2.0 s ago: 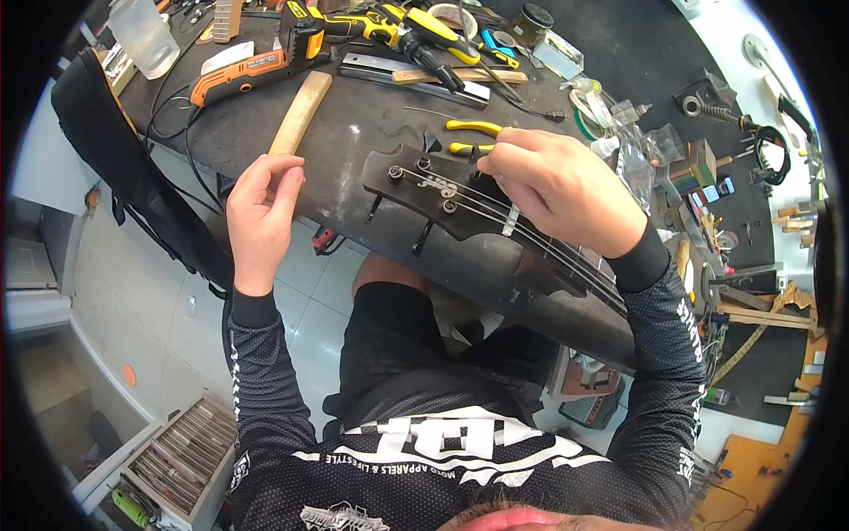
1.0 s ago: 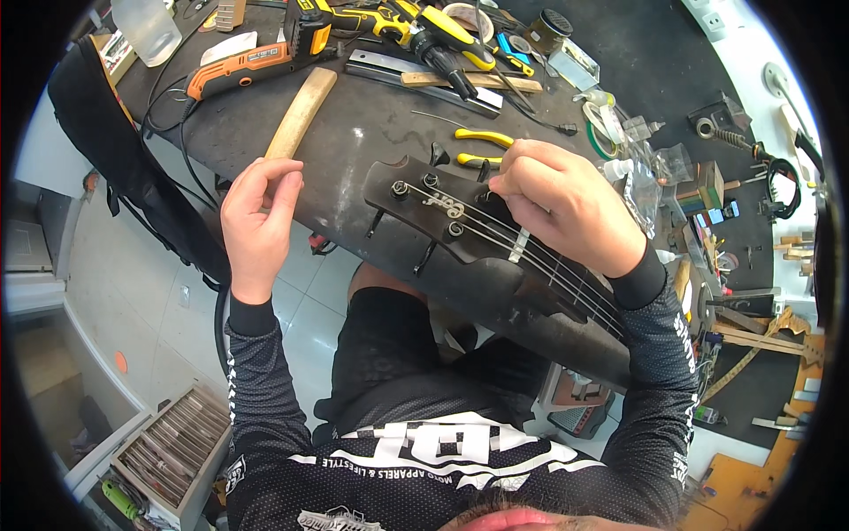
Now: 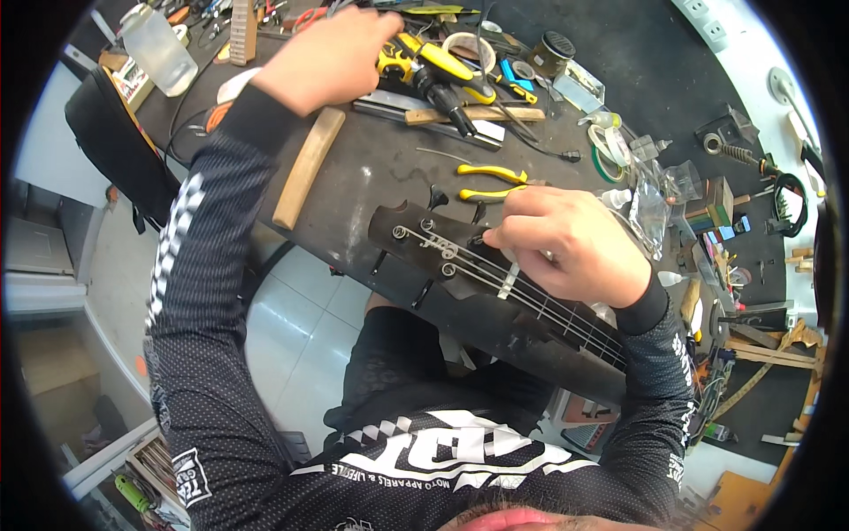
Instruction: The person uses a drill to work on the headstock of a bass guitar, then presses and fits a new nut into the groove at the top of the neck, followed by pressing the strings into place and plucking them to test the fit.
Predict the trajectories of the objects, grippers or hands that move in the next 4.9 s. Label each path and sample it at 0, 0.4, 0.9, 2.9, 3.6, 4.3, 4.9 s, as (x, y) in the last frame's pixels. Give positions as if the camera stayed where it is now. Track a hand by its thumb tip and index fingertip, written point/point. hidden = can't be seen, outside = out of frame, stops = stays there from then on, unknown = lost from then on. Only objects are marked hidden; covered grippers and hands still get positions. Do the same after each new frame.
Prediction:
yellow and black cordless drill: (395, 58) (397, 60) outside (511, 123) (508, 122) (508, 127) (503, 128)
sunburst four-string bass guitar: (586, 332) (611, 347) (616, 352) (605, 329) stops
left hand: (360, 57)/(391, 27) (363, 59)/(398, 26) outside (493, 119)/(536, 91) (479, 109)/(521, 78) (472, 102)/(501, 78) (475, 101)/(505, 80)
right hand: (522, 247)/(508, 240) (515, 252)/(515, 246) (518, 251)/(511, 243) (529, 268)/(502, 250) (519, 264)/(495, 253) (526, 263)/(506, 253) (523, 258)/(501, 252)

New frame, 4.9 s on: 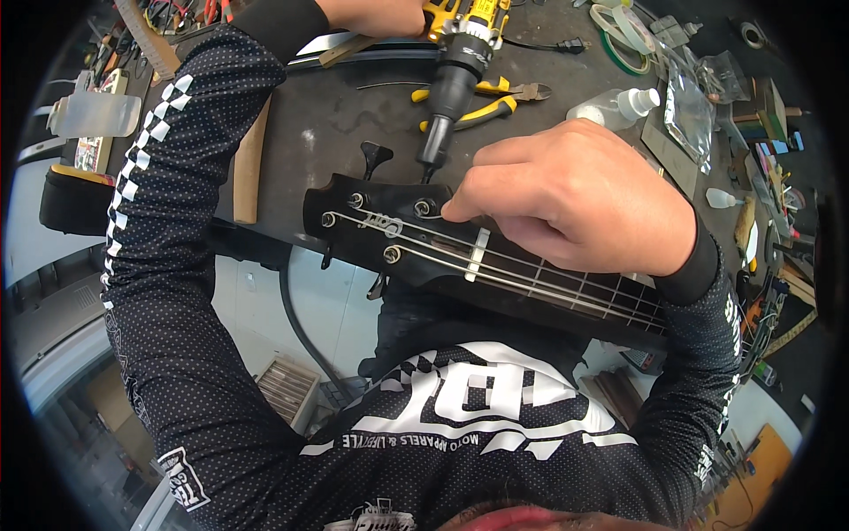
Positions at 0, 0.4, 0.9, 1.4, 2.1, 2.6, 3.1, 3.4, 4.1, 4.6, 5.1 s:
yellow and black cordless drill: (470, 29) (452, 27) (472, 28) (471, 27) (470, 28) (473, 31) (477, 33) (473, 30) stops
left hand: (418, 8)/outside (416, 13)/outside (415, 15)/outside (414, 19)/(400, 7) (415, 16)/outside (424, 20)/outside (417, 30)/(398, 14) (419, 22)/(405, 6) (415, 24)/(393, 12) (416, 31)/(395, 15) (436, 30)/outside
right hand: (507, 207)/(470, 208) (509, 207)/(475, 207) (508, 204)/(475, 206) (507, 206)/(474, 207) (516, 211)/(480, 210) (573, 250)/(537, 240) (580, 270)/(536, 246) (574, 274)/(528, 239) (565, 268)/(519, 232) (571, 267)/(565, 243) (638, 307)/(641, 269)

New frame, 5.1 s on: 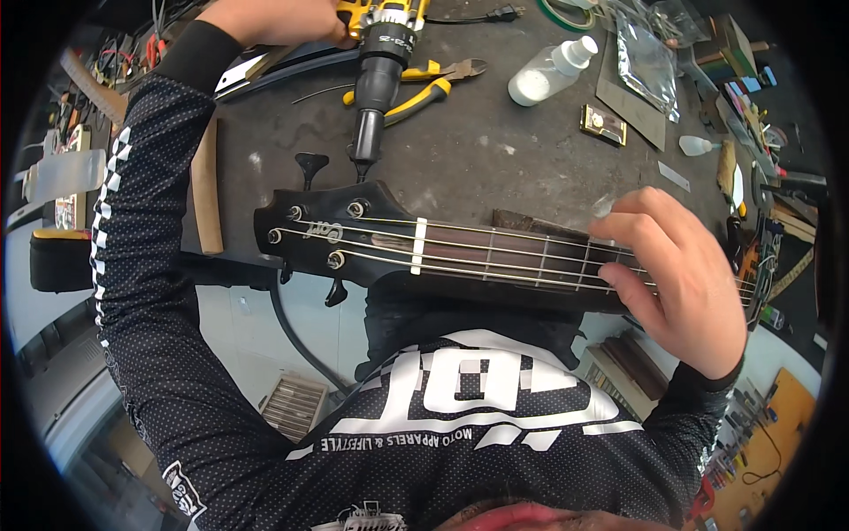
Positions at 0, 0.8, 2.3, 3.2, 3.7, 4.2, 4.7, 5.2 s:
sunburst four-string bass guitar: (604, 267) (596, 277) (596, 271) (609, 243) (612, 239) stops
left hand: (352, 28)/outside (344, 6)/outside (324, 300)/(304, 310) (313, 270)/(333, 272) (304, 267)/(335, 280) (313, 270)/(338, 277) (314, 270)/(336, 278) (302, 265)/(345, 279)
right hand: (615, 275)/(610, 235) (578, 307)/(597, 286) (584, 329)/(604, 330) (617, 282)/(633, 286) (632, 277)/(649, 279) stops

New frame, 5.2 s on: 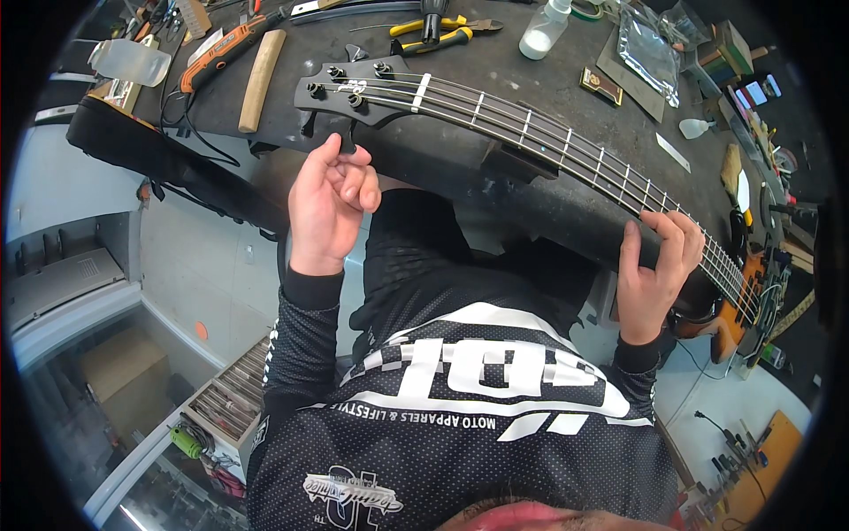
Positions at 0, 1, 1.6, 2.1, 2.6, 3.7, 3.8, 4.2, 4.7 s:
sunburst four-string bass guitar: (605, 173) (608, 169) (609, 169) (605, 172) (602, 170) (606, 175) (606, 175) (607, 174) (621, 185)
left hand: (326, 136)/(358, 159) (299, 125)/(306, 136) (300, 130)/(316, 140) (300, 124)/(315, 139) (303, 126)/(312, 138) (295, 123)/(312, 139) (297, 122)/(316, 135) (309, 126)/(308, 133) (328, 42)/(346, 37)

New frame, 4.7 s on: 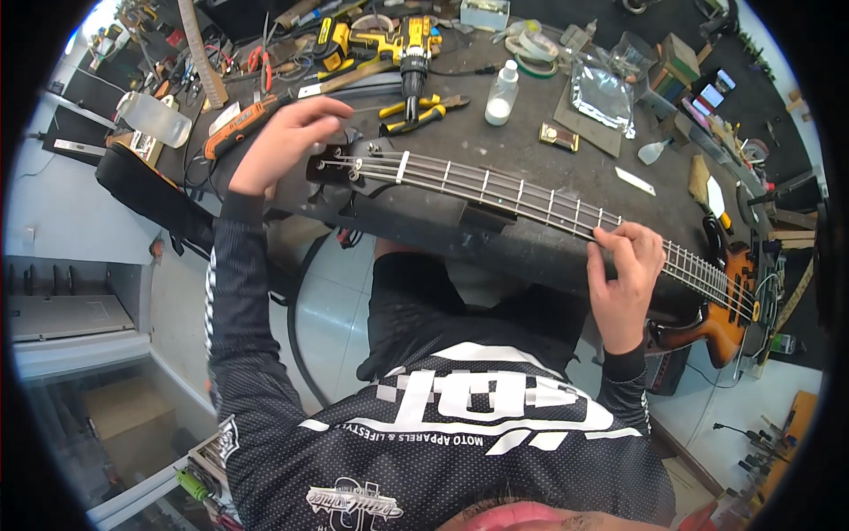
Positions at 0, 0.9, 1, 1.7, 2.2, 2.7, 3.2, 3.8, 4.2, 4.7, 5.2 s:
left hand: (329, 126)/(343, 120) (351, 129)/(352, 126) (336, 122)/(339, 122) (374, 135)/(371, 134) (363, 133)/(359, 138) (354, 129)/(354, 139) (353, 122)/(356, 135) (365, 133)/(366, 135) (356, 134)/(349, 140) (351, 124)/(355, 136) (366, 135)/(332, 134)

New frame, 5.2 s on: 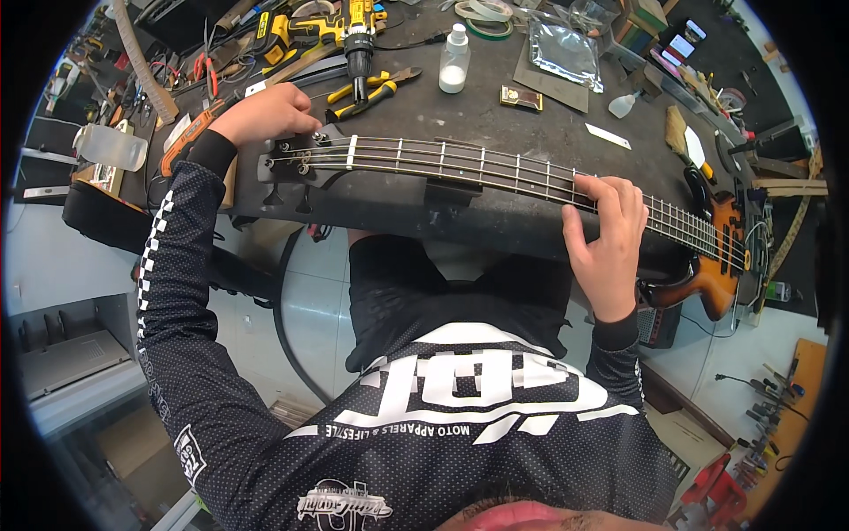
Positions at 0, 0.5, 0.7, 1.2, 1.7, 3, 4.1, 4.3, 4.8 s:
sunburst four-string bass guitar: (548, 179) (549, 179) (548, 180) (552, 180) (588, 194) (562, 184) (568, 181) (567, 182) (587, 185)
left hand: (318, 122)/(283, 127) (298, 112)/(310, 130) (308, 117)/(293, 136) (315, 117)/(300, 127) (281, 105)/(282, 102) (375, 174)/(368, 135) (379, 163)/(380, 127) (375, 168)/(387, 140) (423, 183)/(403, 170)
right hand: (571, 211)/(579, 185) (571, 211)/(580, 193) (570, 212)/(580, 193) (571, 213)/(580, 193) (577, 218)/(598, 189) (675, 242)/(686, 211) (680, 238)/(687, 217) (687, 244)/(694, 231) (707, 257)/(710, 246)

